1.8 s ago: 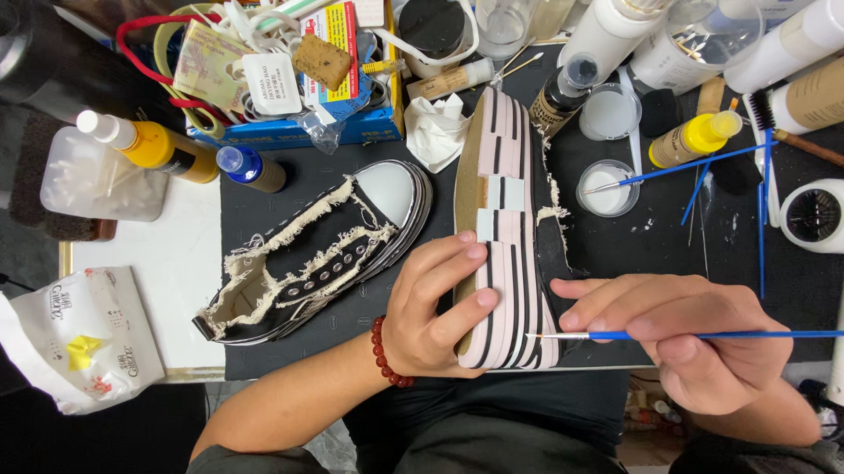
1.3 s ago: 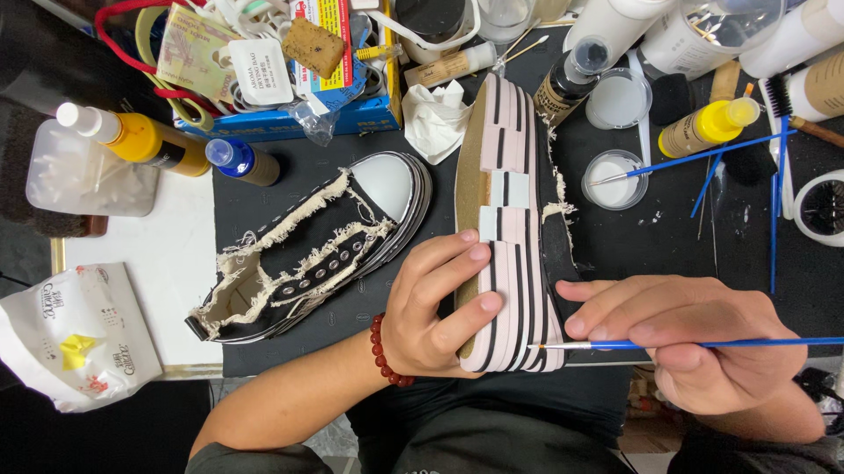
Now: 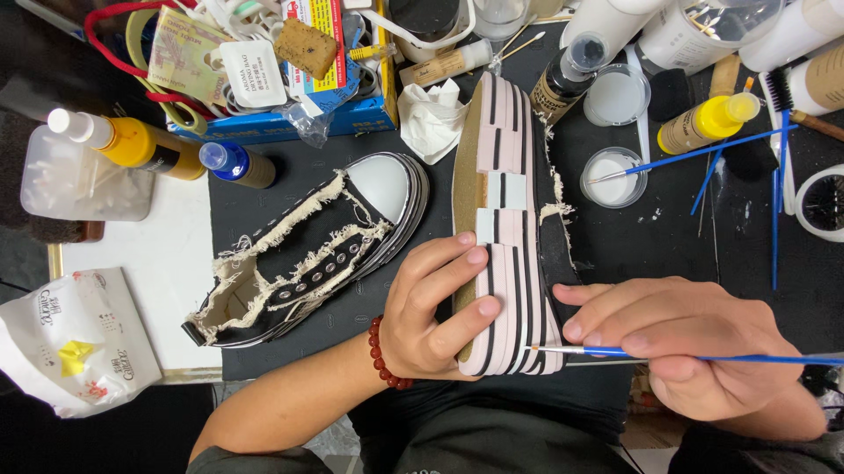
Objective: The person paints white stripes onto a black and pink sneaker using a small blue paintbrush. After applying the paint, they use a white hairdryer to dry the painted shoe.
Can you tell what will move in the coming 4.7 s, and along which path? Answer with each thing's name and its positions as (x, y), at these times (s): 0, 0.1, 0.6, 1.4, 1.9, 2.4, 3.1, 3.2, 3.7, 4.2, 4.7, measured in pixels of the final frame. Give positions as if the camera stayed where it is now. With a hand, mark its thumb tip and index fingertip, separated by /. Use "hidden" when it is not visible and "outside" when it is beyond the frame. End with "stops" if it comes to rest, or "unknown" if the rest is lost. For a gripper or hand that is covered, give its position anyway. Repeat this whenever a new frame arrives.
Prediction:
small blue paintbrush: (692, 355) (694, 360) (693, 351) (695, 354) (692, 366) (687, 393) (681, 407) stops
right hand: (672, 361)/(622, 333) (675, 369)/(624, 335) (681, 359)/(626, 326) (681, 362)/(625, 329) (672, 371)/(623, 340) (646, 388)/(626, 361) (644, 408)/(621, 369) (631, 406)/(613, 372) (635, 405)/(614, 378) (624, 396)/(616, 376) (630, 398)/(623, 373)

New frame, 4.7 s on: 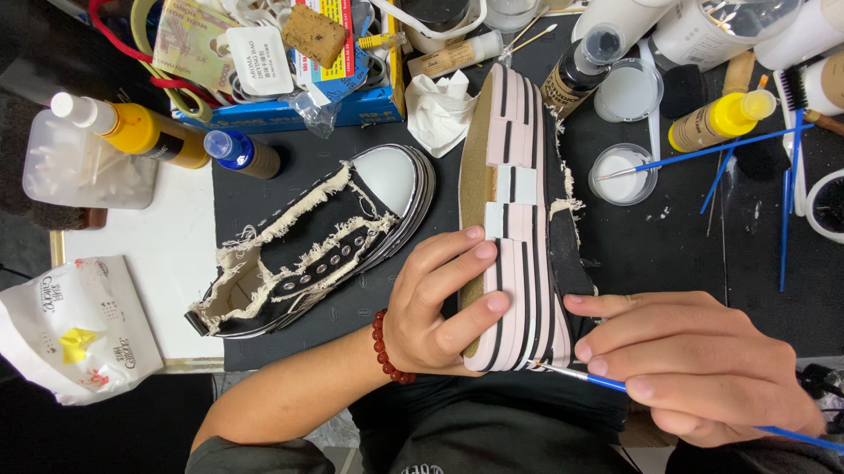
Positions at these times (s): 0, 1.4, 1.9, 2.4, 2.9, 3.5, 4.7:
small blue paintbrush: (694, 406) (690, 419) (700, 411) (699, 402) (729, 381) (706, 180) (808, 225)
black sneaker with pink striped sole: (516, 219) (514, 217) (515, 217) (516, 218) (517, 220) (522, 244) (529, 231)
left hand: (528, 333)/(504, 294) (529, 330)/(502, 293) (526, 331)/(502, 292) (525, 329)/(502, 293) (522, 324)/(500, 290) (517, 343)/(490, 311) (525, 328)/(500, 308)
right hand: (639, 395)/(632, 370) (627, 405)/(622, 381) (634, 378)/(638, 368) (644, 382)/(642, 363) (714, 378)/(683, 342) (674, 182)/(678, 184) (838, 209)/(772, 230)

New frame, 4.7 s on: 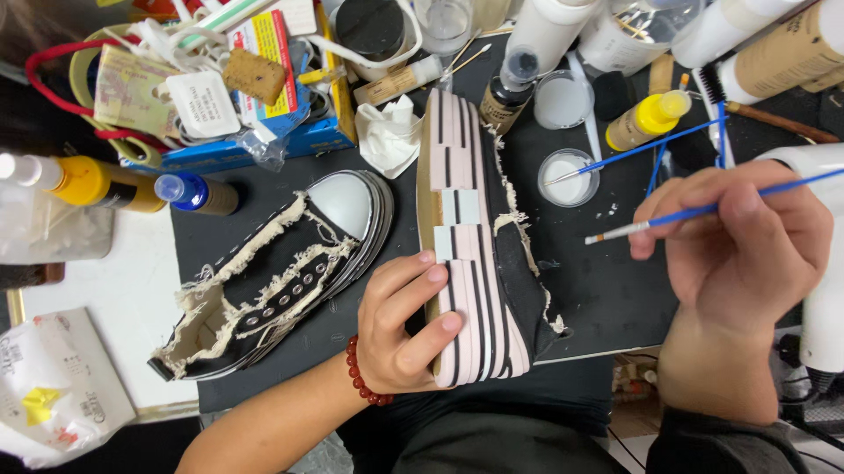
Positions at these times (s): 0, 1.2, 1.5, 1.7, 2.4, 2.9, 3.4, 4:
small blue paintbrush: (719, 207) (631, 303) (632, 297) (633, 302) (633, 306) (631, 329) (631, 332) (631, 317)
right hand: (741, 190)/(691, 214) (618, 306)/(582, 302) (620, 292)/(583, 287) (625, 306)/(586, 296) (620, 311)/(582, 301) (617, 332)/(579, 317) (615, 335)/(578, 319) (617, 322)/(578, 306)

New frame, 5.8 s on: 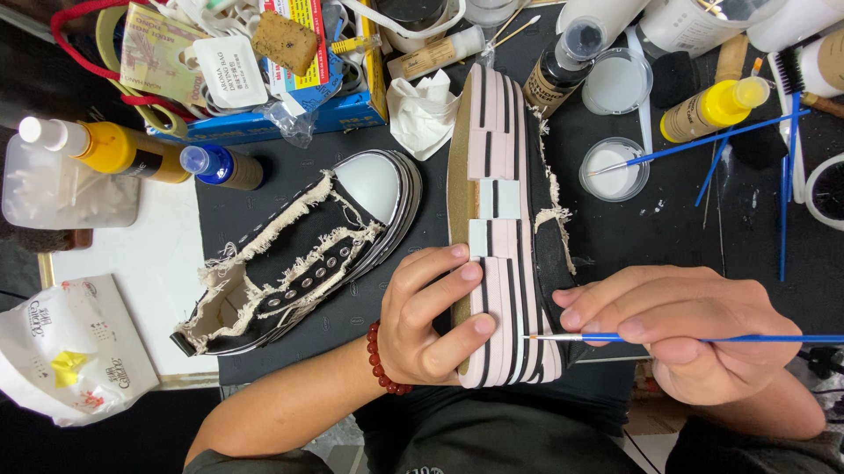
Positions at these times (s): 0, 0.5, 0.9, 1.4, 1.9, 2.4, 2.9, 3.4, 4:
small blue paintbrush: (690, 338) (691, 338) (690, 317) (733, 286) (687, 175) (673, 172) (752, 255) (723, 254) (720, 251)
black sneaker with pink striped sole: (502, 229) (503, 229) (503, 230) (508, 235) (510, 250) (510, 242) (513, 241) (509, 234) (507, 230)
left hand: (515, 348)/(489, 318) (516, 341)/(491, 318) (519, 346)/(491, 320) (510, 335)/(486, 319) (502, 343)/(488, 336) (506, 337)/(490, 330) (507, 337)/(494, 329) (502, 329)/(494, 329) (515, 341)/(493, 324)
right hand: (672, 345)/(622, 320) (671, 346)/(624, 320) (679, 315)/(634, 295) (764, 280)/(704, 259) (653, 173)/(656, 169) (648, 169)/(654, 173) (761, 251)/(696, 260) (739, 227)/(676, 252) (743, 223)/(675, 248)

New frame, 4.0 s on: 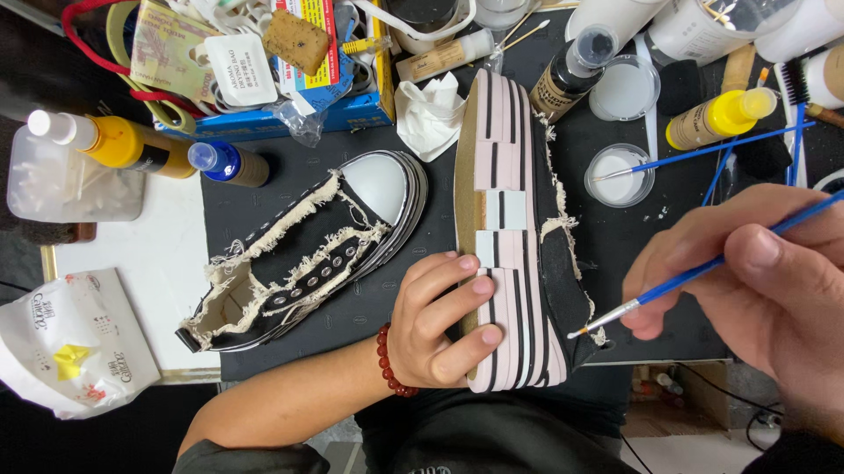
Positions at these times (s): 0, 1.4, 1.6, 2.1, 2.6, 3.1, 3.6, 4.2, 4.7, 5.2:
small blue paintbrush: (723, 259) (680, 313) (680, 313) (677, 324) (678, 315) (678, 324) (678, 312) stops
left hand: (517, 343)/(497, 327) (499, 339)/(491, 341) stops
right hand: (746, 233)/(678, 255) (656, 317)/(620, 311) (658, 315)/(622, 310) (655, 326)/(614, 317) (654, 319)/(622, 312) (651, 328)/(613, 313) (653, 311)/(615, 298) (651, 315)/(614, 302) (649, 297)/(619, 293) (652, 307)/(617, 297)

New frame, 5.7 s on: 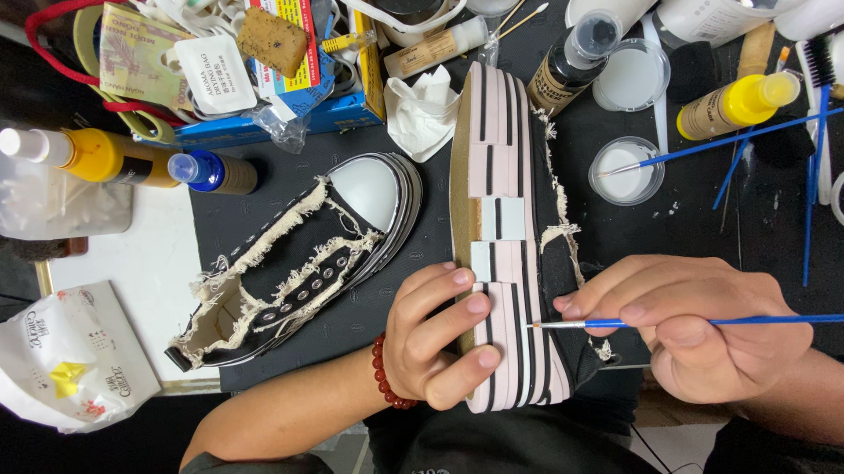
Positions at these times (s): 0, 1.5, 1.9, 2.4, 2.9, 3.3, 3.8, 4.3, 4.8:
small blue paintbrush: (696, 321) (696, 340) (699, 324) (696, 323) (695, 323) (769, 269) (693, 172) (701, 165) (802, 203)
black sneaker with pink striped sole: (510, 241) (511, 241) (511, 241) (511, 241) (511, 242) (512, 248) (513, 263) (515, 259) (518, 254)
left hand: (505, 344)/(491, 349) (502, 344)/(491, 351) (504, 344)/(491, 351) (504, 344)/(491, 350) (503, 344)/(493, 351) (505, 363)/(486, 350) (505, 372)/(481, 360) (513, 376)/(489, 357) (507, 357)/(493, 356)
right hand: (670, 326)/(629, 310) (675, 336)/(630, 322) (682, 323)/(634, 313) (677, 318)/(631, 306) (674, 317)/(633, 304) (819, 255)/(747, 241) (661, 173)/(670, 171) (671, 169)/(677, 170) (825, 187)/(775, 196)

